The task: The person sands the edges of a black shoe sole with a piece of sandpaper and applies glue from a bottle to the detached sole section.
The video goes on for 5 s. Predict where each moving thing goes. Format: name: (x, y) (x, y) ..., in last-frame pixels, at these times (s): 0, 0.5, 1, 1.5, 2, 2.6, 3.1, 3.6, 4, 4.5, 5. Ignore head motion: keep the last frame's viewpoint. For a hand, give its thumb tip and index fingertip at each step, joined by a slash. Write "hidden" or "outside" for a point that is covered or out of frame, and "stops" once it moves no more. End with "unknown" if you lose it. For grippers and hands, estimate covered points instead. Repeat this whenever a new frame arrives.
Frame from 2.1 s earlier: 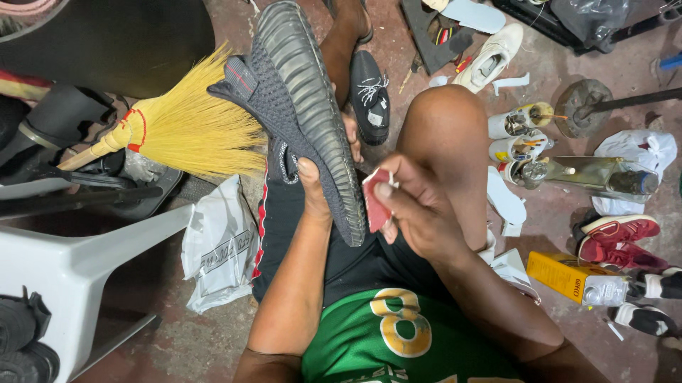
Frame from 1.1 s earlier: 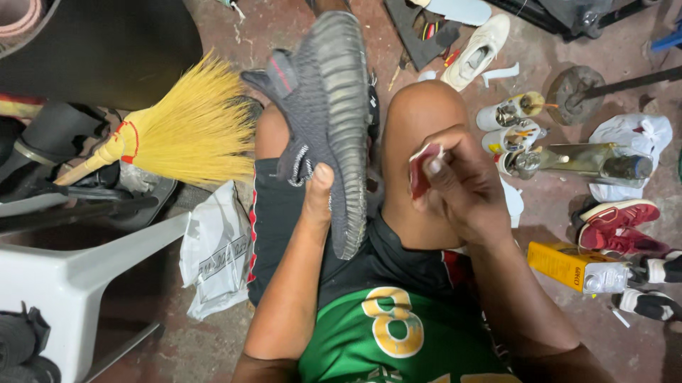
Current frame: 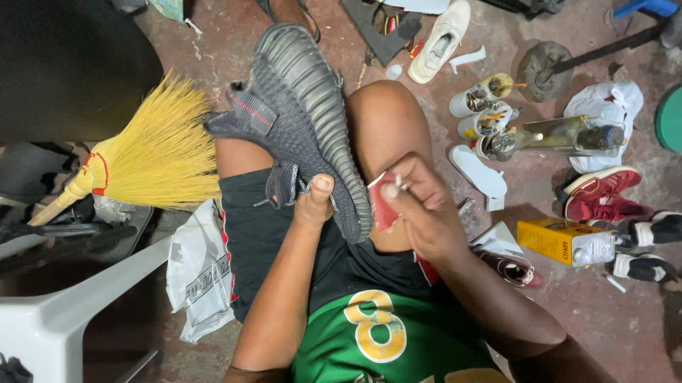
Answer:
black knit sneaker with ribbed sole: (300, 126) (285, 123) (297, 148) (344, 186) (338, 181) (353, 181) (363, 167) (367, 169) (364, 164) (367, 170) (361, 168)
red sandpaper piece: (384, 201) (383, 194) (442, 186) (454, 132) (437, 132) (428, 195) (429, 177) (433, 191) (435, 201) (423, 188) (461, 191)
left hand: (332, 180)/(328, 177) (330, 182)/(353, 162) (350, 168)/(366, 131) (284, 184)/(270, 138) (307, 210)/(243, 127) (347, 160)/(329, 53) (368, 144)/(345, 62) (373, 141)/(356, 62) (367, 143)/(353, 63) (364, 147)/(353, 69) (355, 148)/(347, 73)
right hand: (390, 185)/(387, 186) (388, 173)/(391, 174) (463, 185)/(462, 173) (439, 126)/(462, 118) (438, 125)/(445, 118) (414, 194)/(423, 190) (416, 180)/(431, 175) (425, 185)/(433, 185) (425, 194)/(431, 194) (417, 185)/(425, 184) (459, 204)/(461, 194)

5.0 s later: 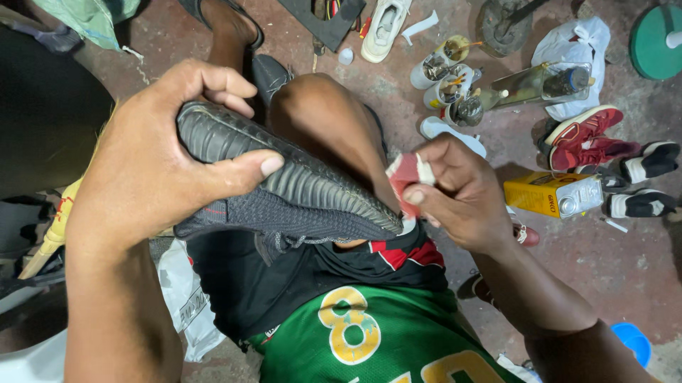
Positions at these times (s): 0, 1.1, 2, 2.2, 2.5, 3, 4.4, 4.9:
black knit sneaker with ribbed sole: (282, 186) (273, 183) (260, 176) (257, 173) (259, 170) (262, 175) (258, 182) (237, 210)
red sandpaper piece: (407, 179) (394, 163) (396, 196) (381, 214) (359, 198) (344, 194) (369, 226) (348, 149)
left hand: (269, 168)/(240, 94) (247, 159)/(231, 95) (226, 130)/(229, 83) (220, 128)/(225, 82) (225, 125)/(224, 82) (215, 135)/(219, 87) (214, 135)/(224, 95) (163, 175)/(178, 131)
right hand: (408, 192)/(408, 181) (398, 158)/(397, 122) (397, 201)/(390, 199) (384, 217)/(377, 210) (360, 206)/(358, 197) (347, 199)/(341, 191) (367, 234)/(364, 217) (347, 163)/(335, 131)

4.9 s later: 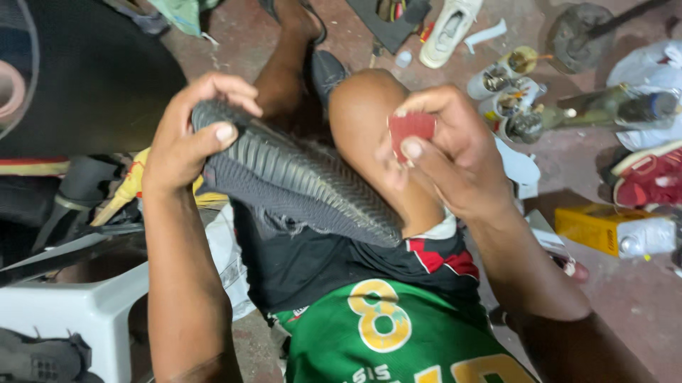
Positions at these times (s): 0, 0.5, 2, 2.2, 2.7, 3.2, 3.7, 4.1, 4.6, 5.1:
black knit sneaker with ribbed sole: (290, 179) (248, 216) (241, 214) (241, 215) (233, 223) (238, 224) (247, 223) (246, 219) (241, 220) (236, 221)
red sandpaper piece: (411, 133) hidden (341, 213) (329, 231) (336, 223) (332, 220) (328, 217) (325, 214) (328, 188) (320, 223)
left hand: (232, 133)/(249, 96) (190, 185)/(196, 170) (183, 193)/(199, 162) (181, 194)/(200, 164) (188, 210)/(195, 171) (228, 206)/(201, 168) (240, 197)/(212, 163) (233, 197)/(211, 162) (224, 203)/(209, 164) (221, 208)/(211, 163)
right hand: (407, 146)/(401, 112) (314, 212)/(310, 202) (320, 227)/(313, 214) (308, 244)/(298, 218) (312, 236)/(310, 227) (290, 229)/(290, 214) (313, 227)/(305, 217) (303, 217)/(308, 208) (312, 204)/(311, 200) (322, 235)/(311, 216)

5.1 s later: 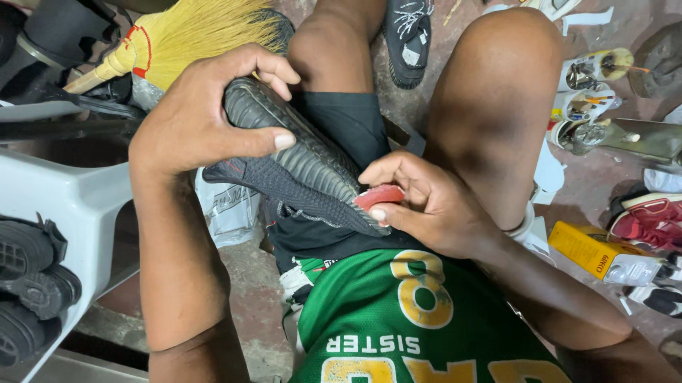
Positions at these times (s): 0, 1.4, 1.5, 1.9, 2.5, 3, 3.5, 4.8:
black knit sneaker with ribbed sole: (296, 165) (305, 165) (310, 168) (320, 185) (343, 211) (337, 172) (323, 152) (351, 146)
red sandpaper piece: (379, 197) (401, 217) (412, 212) (372, 194) (362, 180) (424, 130) (382, 149) (602, 130)
left hand: (285, 144)/(288, 83) (291, 142)/(304, 70) (287, 151)/(305, 64) (272, 161)/(317, 53) (328, 194)/(372, 81) (334, 231)/outside (354, 210)/outside (348, 157)/(335, 84)
right hand: (377, 210)/(370, 186) (385, 217)/(395, 213) (401, 207)/(406, 200) (361, 197)/(364, 185) (347, 173)/(361, 155) (431, 107)/(430, 94) (348, 166)/(355, 124) (629, 118)/(620, 116)

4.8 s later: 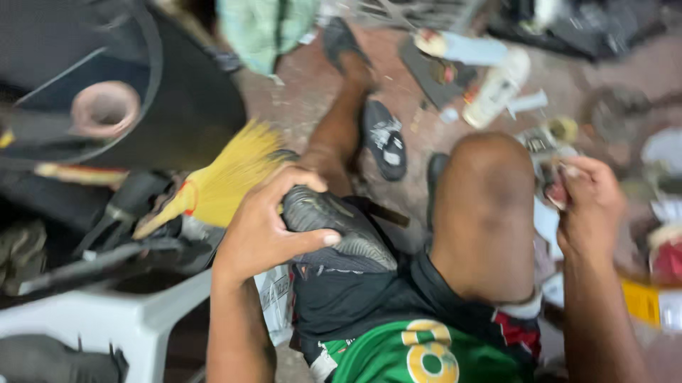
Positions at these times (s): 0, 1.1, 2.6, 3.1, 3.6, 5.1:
black knit sneaker with ribbed sole: (336, 232) (435, 181) (421, 140) (408, 213) (393, 248) (390, 245)
small white glue bottle with nozzle: (449, 115) (475, 136) (491, 118) (566, 188) (502, 262) (485, 278)
left hand: (335, 240)/(319, 193) (427, 172)/(431, 140) (429, 162)/(406, 122) (434, 232)/(388, 186) (425, 264)/(374, 221) (420, 262)/(376, 221)
right hand: (570, 177)/(565, 176) (474, 135)/(488, 116) (492, 115)/(495, 106) (551, 188)/(581, 171) (495, 259)/(512, 248) (492, 287)/(484, 285)

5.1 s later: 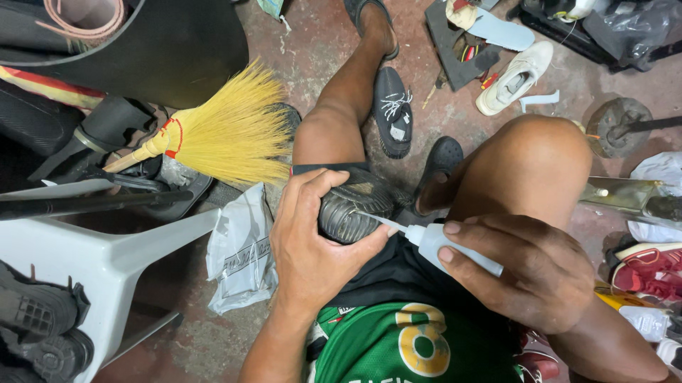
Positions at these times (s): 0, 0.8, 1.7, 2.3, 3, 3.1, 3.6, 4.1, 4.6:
black knit sneaker with ribbed sole: (355, 204) (358, 208) (357, 206) (352, 206) (362, 230) (364, 230) (375, 229) (376, 228) (369, 224)
small white glue bottle with nozzle: (450, 248) (456, 253) (442, 244) (449, 199) (395, 196) (397, 197) (403, 192) (397, 189) (411, 202)
left hand: (385, 226)/(342, 175) (385, 227)/(343, 176) (386, 226)/(341, 175) (381, 236)/(330, 173) (386, 274)/(339, 130) (389, 276)/(341, 128) (400, 276)/(355, 129) (398, 274)/(352, 133) (398, 278)/(354, 138)
right hand: (455, 256)/(445, 252) (458, 259)/(452, 254) (450, 260)/(436, 246) (430, 214)/(444, 186) (367, 223)/(372, 205) (369, 224)/(374, 207) (375, 223)/(380, 212) (371, 220)/(375, 208) (386, 237)/(385, 213)

